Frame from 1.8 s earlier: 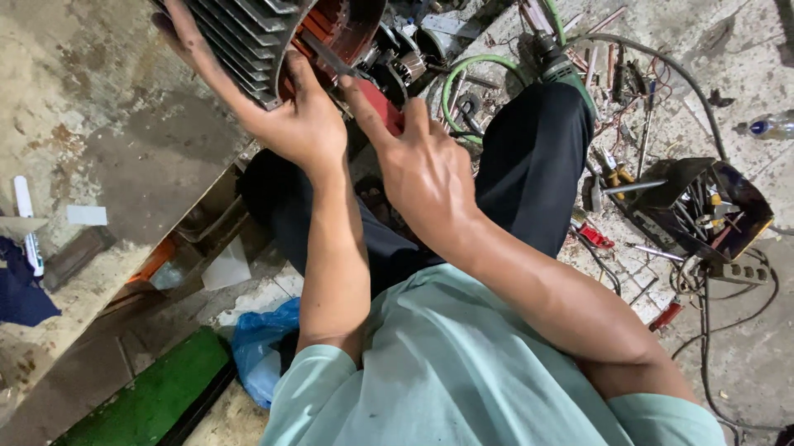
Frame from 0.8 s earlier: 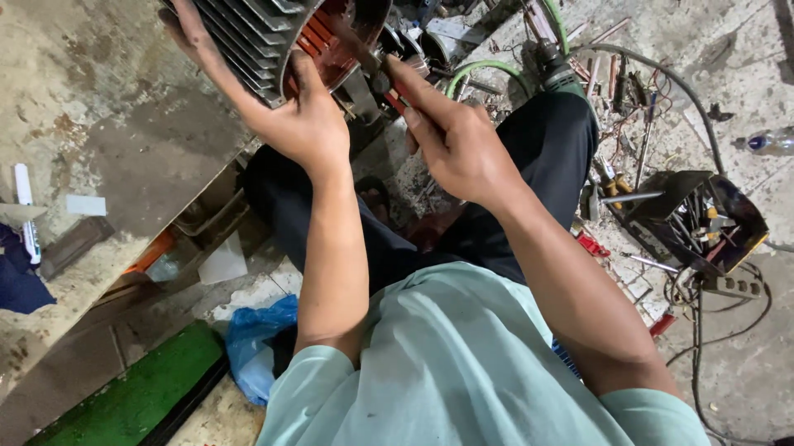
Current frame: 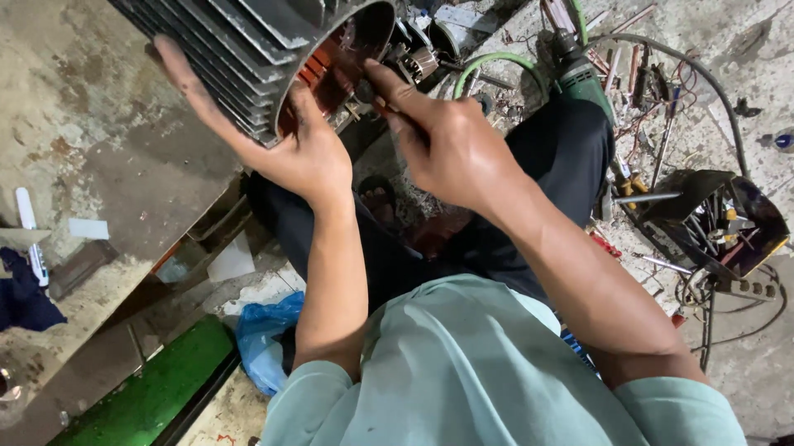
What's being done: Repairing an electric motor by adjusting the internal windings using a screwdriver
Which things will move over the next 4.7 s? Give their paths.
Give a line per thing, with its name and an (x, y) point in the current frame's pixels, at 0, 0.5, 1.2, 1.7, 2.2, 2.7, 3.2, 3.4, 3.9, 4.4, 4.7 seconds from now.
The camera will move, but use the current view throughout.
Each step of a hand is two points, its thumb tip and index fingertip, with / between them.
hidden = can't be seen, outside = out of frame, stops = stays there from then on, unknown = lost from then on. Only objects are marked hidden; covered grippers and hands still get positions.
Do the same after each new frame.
finned electric motor housing: (263, 43) (252, 46) (248, 64) (244, 76) (245, 76) (248, 73) (241, 55) (239, 58) (250, 69) (243, 86) (287, 47)
red-handled utility knife: (371, 95) (379, 102) (389, 130) (379, 114) (371, 104) (396, 116) (380, 101) (364, 90) (410, 130) (370, 130) (384, 134)
left hand: (293, 86)/(181, 96) (282, 78)/(182, 96) (282, 103)/(189, 118) (290, 112)/(191, 111) (290, 111)/(191, 114) (289, 111)/(186, 98) (289, 103)/(182, 95) (291, 103)/(182, 101) (284, 96)/(180, 126) (285, 133)/(179, 111) (282, 50)/(202, 9)
right hand: (399, 118)/(372, 59) (412, 135)/(372, 76) (406, 169)/(377, 128) (396, 157)/(362, 102) (387, 123)/(356, 72) (418, 138)/(402, 84) (411, 128)/(379, 72) (412, 127)/(363, 70) (453, 165)/(392, 132) (406, 170)/(356, 129) (413, 185)/(374, 122)

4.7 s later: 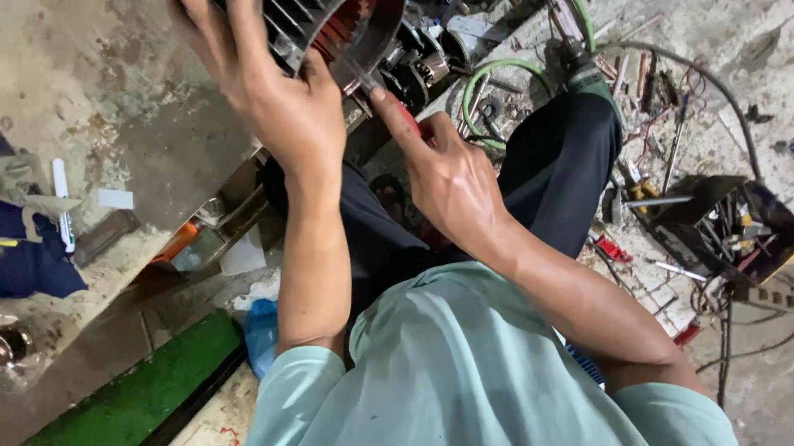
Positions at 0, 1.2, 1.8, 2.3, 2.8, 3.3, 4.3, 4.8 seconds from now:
finned electric motor housing: (304, 19) (287, 23) (277, 40) (276, 41) (278, 38) (273, 35) (277, 42) (270, 41)
red-handled utility knife: (392, 105) (362, 88) (384, 108) (388, 123) (376, 93) (388, 114) (379, 121) (371, 112)
left hand: (300, 25)/outside (278, 79)/outside (273, 91)/(192, 33) (278, 96)/(198, 34) (278, 93)/(200, 32) (279, 100)/(195, 34) (276, 82)/(199, 39) (286, 83)/(205, 38)
right hand: (419, 159)/(383, 92) (382, 114)/(355, 58) (406, 127)/(387, 75) (419, 165)/(375, 101) (396, 115)/(371, 67) (410, 137)/(390, 86) (415, 164)/(362, 112) (398, 151)/(354, 94)

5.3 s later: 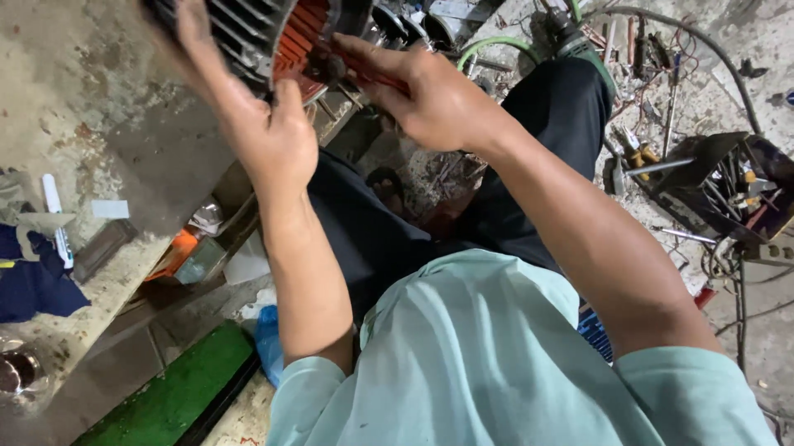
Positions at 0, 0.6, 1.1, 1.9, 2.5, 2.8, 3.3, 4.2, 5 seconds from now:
finned electric motor housing: (258, 25) (254, 21) (256, 10) (266, 9) (230, 46) (229, 21) (241, 49) stops
red-handled utility knife: (356, 68) (383, 85) (366, 78) outside (385, 23) (420, 78) (348, 102) (319, 89) (344, 100)
left hand: (272, 82)/(179, 20) (265, 82)/(175, 24) (259, 62)/(181, 9) (258, 61)/(163, 24) (242, 73)/outside (249, 27)/outside (158, 77)/(104, 24) (146, 83)/(127, 16) (149, 76)/(148, 7)
right hand: (372, 85)/(338, 37) (402, 105)/(377, 52) (387, 102)/(354, 49) (389, 8)/outside (381, 50)/(368, 51) (423, 110)/(413, 81) (382, 134)/(337, 81) (344, 118)/(287, 60) (364, 107)/(334, 69)

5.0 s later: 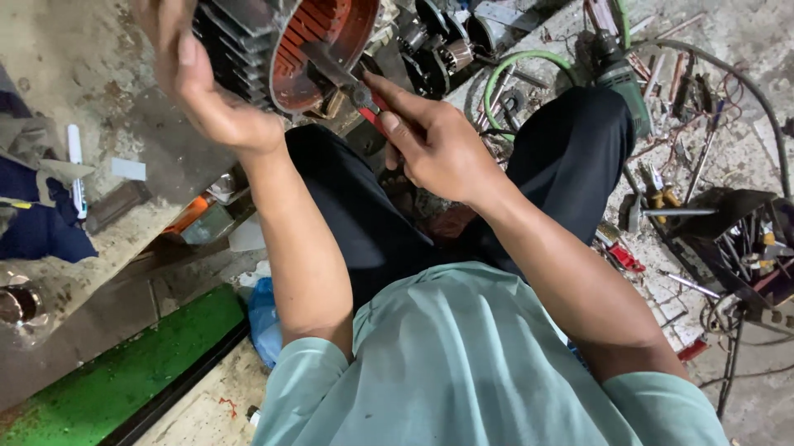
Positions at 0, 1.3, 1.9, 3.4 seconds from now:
finned electric motor housing: (275, 35) (280, 38) (277, 39) (266, 17)
red-handled utility knife: (367, 104) (396, 110) (377, 100) (469, 155)
left hand: (177, 53)/outside (220, 42)/outside (211, 29)/outside (230, 75)/(188, 64)
right hand: (386, 114)/(362, 70) (428, 133)/(371, 83) (413, 134)/(360, 76) (463, 165)/(470, 151)

